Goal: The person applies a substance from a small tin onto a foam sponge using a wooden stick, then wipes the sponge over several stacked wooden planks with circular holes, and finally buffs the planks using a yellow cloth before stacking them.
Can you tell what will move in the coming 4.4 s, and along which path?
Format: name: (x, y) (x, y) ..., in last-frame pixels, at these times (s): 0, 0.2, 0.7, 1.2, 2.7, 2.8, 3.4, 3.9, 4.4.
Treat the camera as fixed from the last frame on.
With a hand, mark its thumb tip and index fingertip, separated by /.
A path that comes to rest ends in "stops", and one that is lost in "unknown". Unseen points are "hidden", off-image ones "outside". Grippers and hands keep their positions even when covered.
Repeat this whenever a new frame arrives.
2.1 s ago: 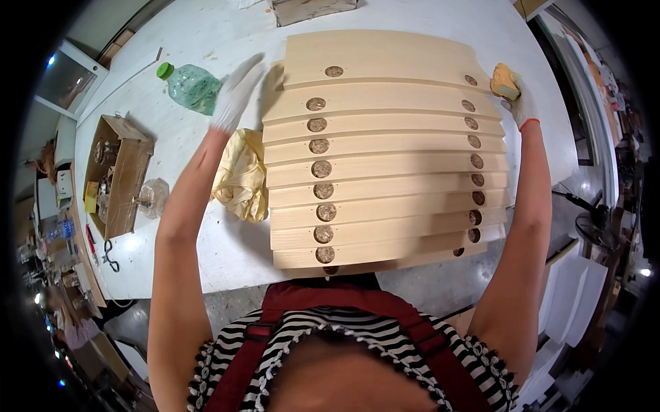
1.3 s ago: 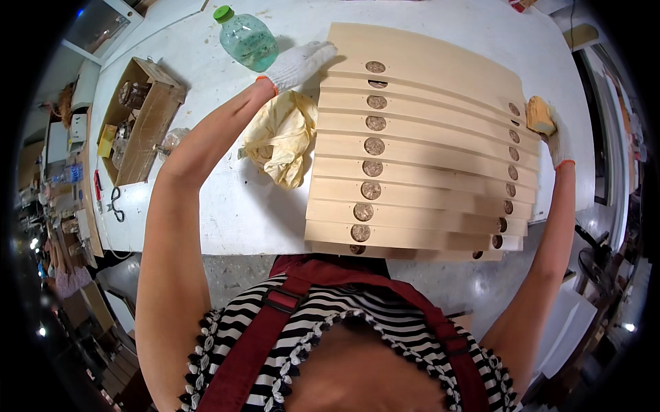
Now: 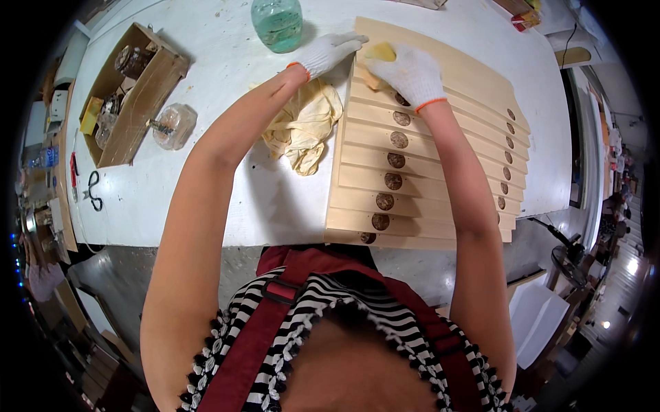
yellow foam sponge: (375, 62) (412, 52) (418, 60) (491, 106) (485, 116) (418, 89) (476, 131) (525, 169) (296, 135)
left hand: (360, 43)/(365, 40) (358, 44)/(366, 38) (359, 44)/(366, 39) (356, 45)/(365, 42) (346, 42)/(356, 39) (344, 43)/(355, 40) (349, 44)/(359, 40) stops
right hand: (368, 60)/(387, 58) (393, 49)/(408, 46) (403, 63)/(420, 59) (477, 97)/(492, 99) (478, 113)/(485, 119) (412, 95)/(424, 96) (469, 133)/(476, 135) (529, 167)/(530, 171) (302, 150)/(320, 142)

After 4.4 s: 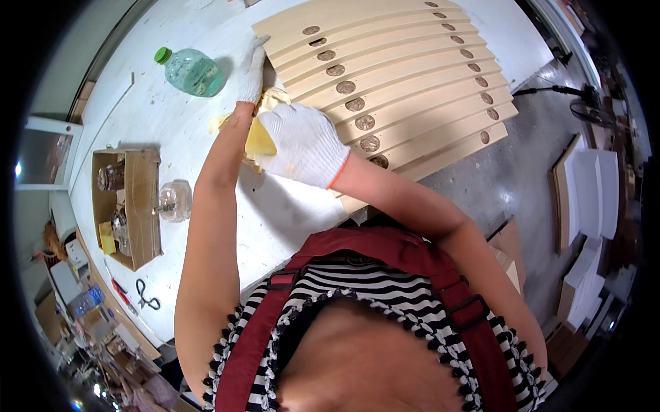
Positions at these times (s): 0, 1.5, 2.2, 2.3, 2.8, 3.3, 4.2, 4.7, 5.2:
yellow foam sponge: (259, 140) (276, 170) (527, 88) (533, 92) (428, 122) (341, 204) (516, 141) (272, 205) (186, 132)
pale yellow cloth: (268, 105) (268, 105) (268, 105) (268, 105) (268, 105) (268, 105) (268, 105) (268, 105) (249, 173)
left hand: (260, 49)/(268, 39) (252, 48)/(254, 37) (251, 116)/(243, 96) (250, 116)/(242, 97) (255, 112)/(248, 94) (255, 110)/(251, 93) (257, 120)/(253, 104) (272, 223)/(263, 188) (188, 137)/(178, 128)
right hand: (271, 148)/(282, 133) (283, 178)/(292, 155) (514, 87)/(522, 90) (528, 89)/(534, 93) (418, 128)/(428, 118) (345, 214)/(343, 183) (524, 147)/(518, 134) (284, 217)/(278, 183) (258, 196)/(250, 187)

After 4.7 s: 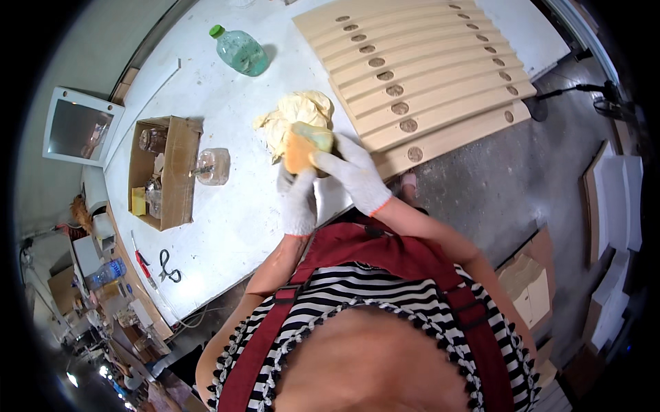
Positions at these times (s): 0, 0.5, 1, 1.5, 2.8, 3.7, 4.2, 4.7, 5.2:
yellow foam sponge: (306, 146) (229, 102) (220, 111) (227, 108) stops
pale yellow cloth: (294, 115) (286, 140) (541, 126) (518, 107) (511, 110) (457, 146) (374, 202) (500, 74) (365, 130)
left hand: (305, 167)/(299, 142) (230, 107)/(221, 102) (212, 106)/(197, 114) (338, 85)/(340, 80) (338, 96)/(341, 97) (351, 107)/(351, 114) (352, 101)/(355, 109) (349, 100)/(323, 98) (326, 119)/(343, 118)
right hand: (316, 157)/(313, 132) (293, 162)/(286, 153) (536, 140)/(549, 129) (506, 118)/(511, 107) (510, 120)/(515, 108) (470, 151)/(471, 137) (404, 199)/(398, 188) (489, 90)/(506, 83) (381, 147)/(379, 124)

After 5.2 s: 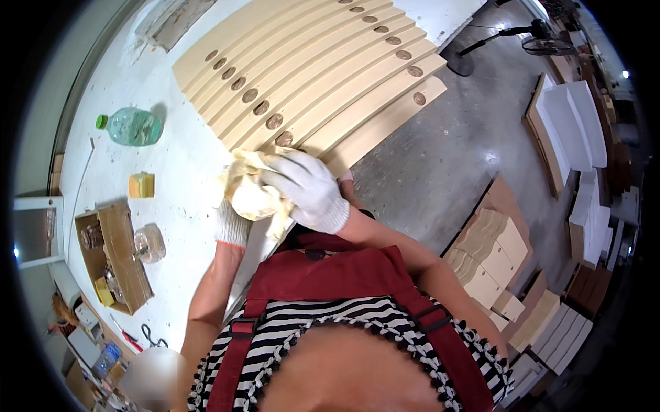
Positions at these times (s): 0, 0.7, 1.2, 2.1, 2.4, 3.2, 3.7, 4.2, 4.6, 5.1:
pale yellow cloth: (256, 186) (455, 39) (275, 127) (266, 210) (376, 84) (403, 19) (265, 157) (325, 20) outside (249, 22)
left hand: (227, 174)/(243, 166) (236, 185)/(254, 175) (242, 172)/(268, 162) (239, 165)/(265, 151) (234, 154)/(259, 138) (230, 151)/(256, 140) (242, 172)/(249, 158) (185, 114)/(199, 99) (166, 92)/(171, 94) (187, 67)/(178, 71)
right hand: (278, 196)/(267, 177) (457, 32)/(458, 31) (298, 125)/(295, 110) (309, 196)/(298, 176) (383, 104)/(390, 90) (404, 34)/(414, 28) (294, 126)/(278, 111) (318, 45)/(325, 35) outside (257, 37)/(255, 28)

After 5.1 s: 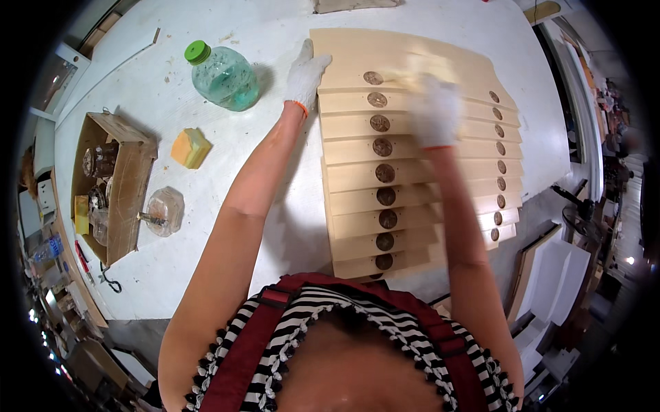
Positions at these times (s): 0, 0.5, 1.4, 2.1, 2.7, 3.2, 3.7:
pale yellow cloth: (423, 74) (447, 114) (517, 138) (304, 165) (441, 133) (376, 166) (517, 173)
left hand: (329, 56)/(309, 43) (315, 57)/(296, 44) (316, 54)/(298, 41) (327, 56)/(310, 43) (320, 51)/(303, 38) (316, 51)/(307, 39) (316, 50)/(302, 37)
right hand: (418, 96)/(422, 85) (471, 126)/(472, 113) (530, 139)/(531, 138) (316, 190)/(314, 178) (420, 146)/(440, 151) (397, 188)/(398, 171) (511, 174)/(517, 175)

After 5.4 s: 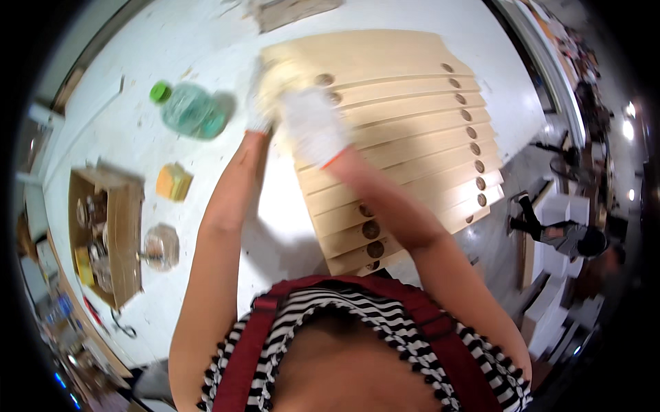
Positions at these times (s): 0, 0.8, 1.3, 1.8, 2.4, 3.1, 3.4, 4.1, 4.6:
pale yellow cloth: (284, 80) (345, 90) (423, 98) (513, 130) (485, 154) (361, 237) (513, 181) (304, 217) (462, 183)
left hand: (273, 74)/(282, 66) (263, 80)/(272, 72) (262, 79)/(269, 70) (324, 102)/(322, 71) (322, 106)/(321, 70) (331, 108)/(330, 75) (333, 107)/(330, 78) (279, 180)/(286, 161) (305, 220)/(296, 195)
right hand: (303, 115)/(297, 106) (392, 113)/(383, 93) (442, 131)/(444, 108) (509, 138)/(505, 129) (476, 172)/(476, 157) (383, 247)/(375, 234) (516, 180)/(519, 172) (320, 245)/(314, 230) (449, 201)/(459, 193)

